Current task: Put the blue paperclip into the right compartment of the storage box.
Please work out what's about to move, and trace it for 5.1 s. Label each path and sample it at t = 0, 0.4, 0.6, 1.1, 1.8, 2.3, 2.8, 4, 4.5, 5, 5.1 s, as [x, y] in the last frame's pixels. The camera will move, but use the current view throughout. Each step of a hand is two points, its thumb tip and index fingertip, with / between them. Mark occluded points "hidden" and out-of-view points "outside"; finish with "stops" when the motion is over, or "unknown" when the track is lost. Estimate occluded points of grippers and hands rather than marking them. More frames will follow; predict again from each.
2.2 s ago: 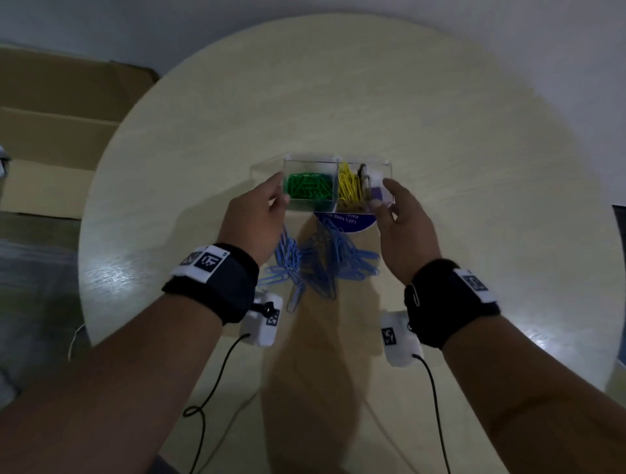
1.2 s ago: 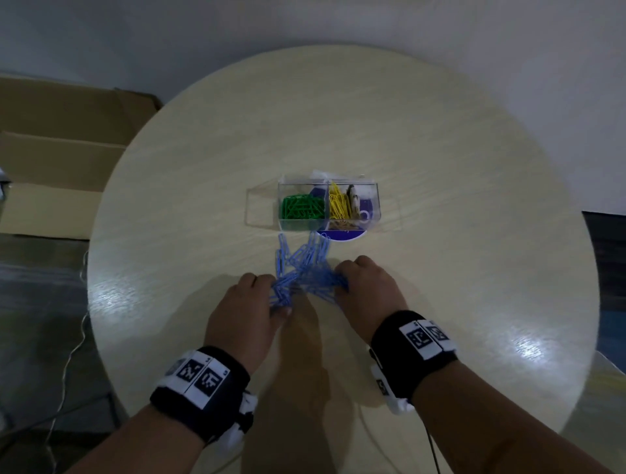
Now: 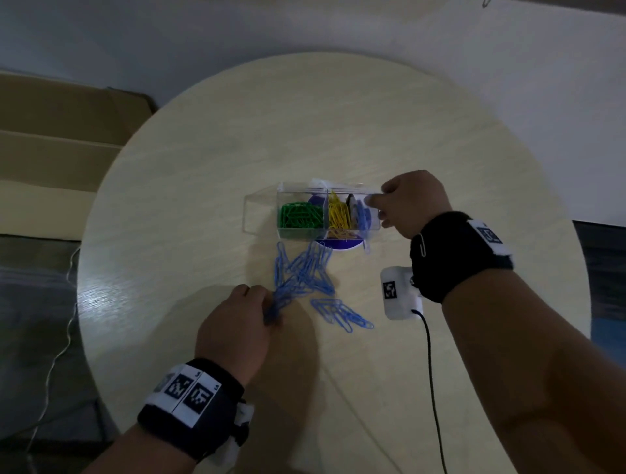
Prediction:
blue paperclip: [366, 244] [366, 244] [366, 244] [360, 255] [381, 250] [368, 277] [355, 302] [427, 256] [446, 223] hidden hidden
bunch of blue paperclips: [298, 276] [298, 276] [298, 276] [298, 276] [298, 276] [298, 276] [292, 268] [348, 223] [372, 212] [366, 214] hidden
left hand: [282, 318]/[272, 304] [267, 319]/[267, 311] [269, 314]/[267, 312] [288, 303]/[297, 282] [281, 313]/[275, 312] [277, 304]/[279, 301] [302, 271]/[274, 257] [346, 228]/[336, 234] [367, 177]/[362, 174] [287, 259]/[289, 259] [282, 297]/[284, 290]
right hand: [364, 196]/[384, 209] [349, 321]/[357, 299] [355, 328]/[353, 323] [355, 259]/[359, 249] [374, 265]/[374, 259] [366, 255]/[377, 244] [362, 315]/[357, 307] [398, 269]/[398, 264] [413, 242]/[416, 236] [398, 205]/[396, 202] [388, 242]/[390, 224]

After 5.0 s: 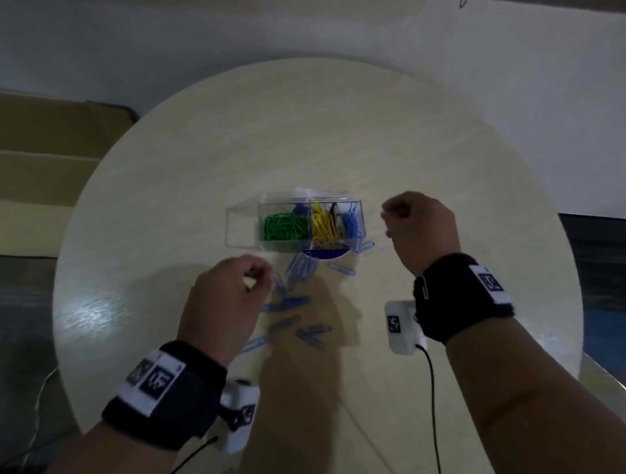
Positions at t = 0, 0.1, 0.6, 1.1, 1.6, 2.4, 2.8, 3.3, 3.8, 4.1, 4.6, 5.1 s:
blue paperclip: [365, 247] [367, 246] [367, 231] hidden hidden hidden hidden hidden hidden hidden hidden hidden
small bunch of blue paperclips: hidden hidden [267, 315] [267, 315] [278, 315] [279, 331] [347, 207] hidden hidden hidden hidden hidden
small bunch of blue paperclips: [313, 335] [313, 335] [313, 335] [313, 335] [313, 334] [335, 353] [392, 273] [367, 208] hidden hidden hidden hidden
small bunch of blue paperclips: hidden hidden hidden hidden hidden hidden hidden hidden [295, 268] [273, 291] [265, 290] [242, 298]
small bunch of blue paperclips: hidden hidden hidden hidden hidden hidden hidden hidden hidden [336, 289] [315, 278] [341, 284]
left hand: [269, 275]/[271, 275] [266, 314]/[268, 306] [258, 343]/[267, 316] [251, 342]/[246, 341] [277, 314]/[274, 306] [274, 344]/[271, 337] [344, 218]/[344, 213] [265, 227]/[268, 228] [265, 296]/[287, 284] [258, 296]/[266, 288] [257, 293]/[264, 291] [240, 311]/[234, 303]
right hand: [382, 212]/[380, 209] [374, 250]/[376, 231] [365, 237]/[371, 234] [345, 272]/[345, 263] [329, 323]/[331, 320] [338, 354]/[335, 351] [393, 282]/[399, 282] [362, 217]/[368, 213] [336, 294]/[311, 277] [344, 296]/[340, 292] [330, 286]/[324, 286] [330, 287]/[347, 276]

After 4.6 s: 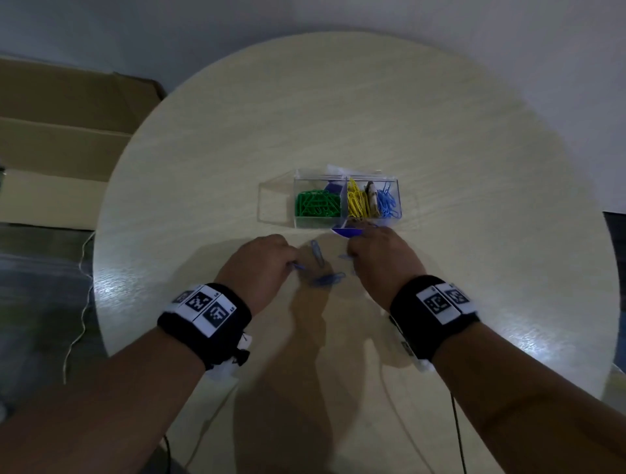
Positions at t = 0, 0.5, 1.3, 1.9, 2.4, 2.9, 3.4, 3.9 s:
small bunch of blue paperclips: [297, 266] [275, 272] [323, 263] [289, 275] [360, 211] [390, 191] hidden hidden
small bunch of blue paperclips: [346, 257] [373, 263] [373, 270] [333, 293] [393, 278] [430, 210] [392, 188] hidden
left hand: [290, 268]/[296, 266] [273, 284]/[267, 276] [300, 270]/[312, 262] [279, 279]/[273, 274] [362, 223]/[359, 219] [377, 165]/[373, 165] [291, 181]/[291, 182] [287, 186]/[290, 188]
right hand: [362, 265]/[356, 265] [362, 266]/[378, 257] [381, 276]/[378, 273] [346, 296]/[343, 292] [396, 292]/[397, 286] [430, 226]/[439, 223] [399, 189]/[400, 186] [398, 185]/[401, 187]

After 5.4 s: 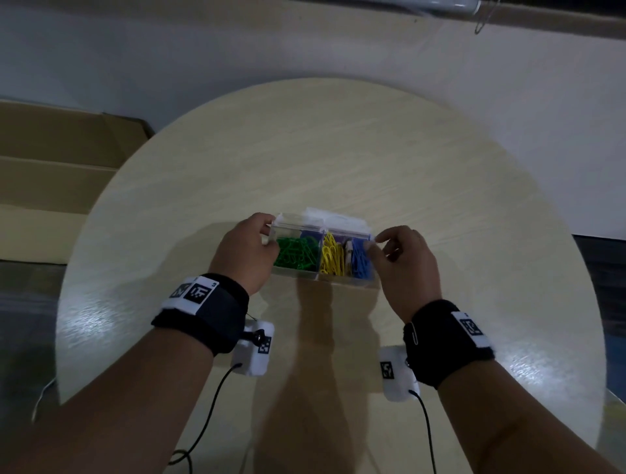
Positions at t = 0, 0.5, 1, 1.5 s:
left hand: [276, 236]/[278, 219] [280, 214]/[285, 220] [267, 221]/[281, 207] [285, 249]/[284, 219]
right hand: [369, 242]/[377, 244] [366, 227]/[371, 231] [397, 219]/[370, 228] [362, 256]/[371, 228]

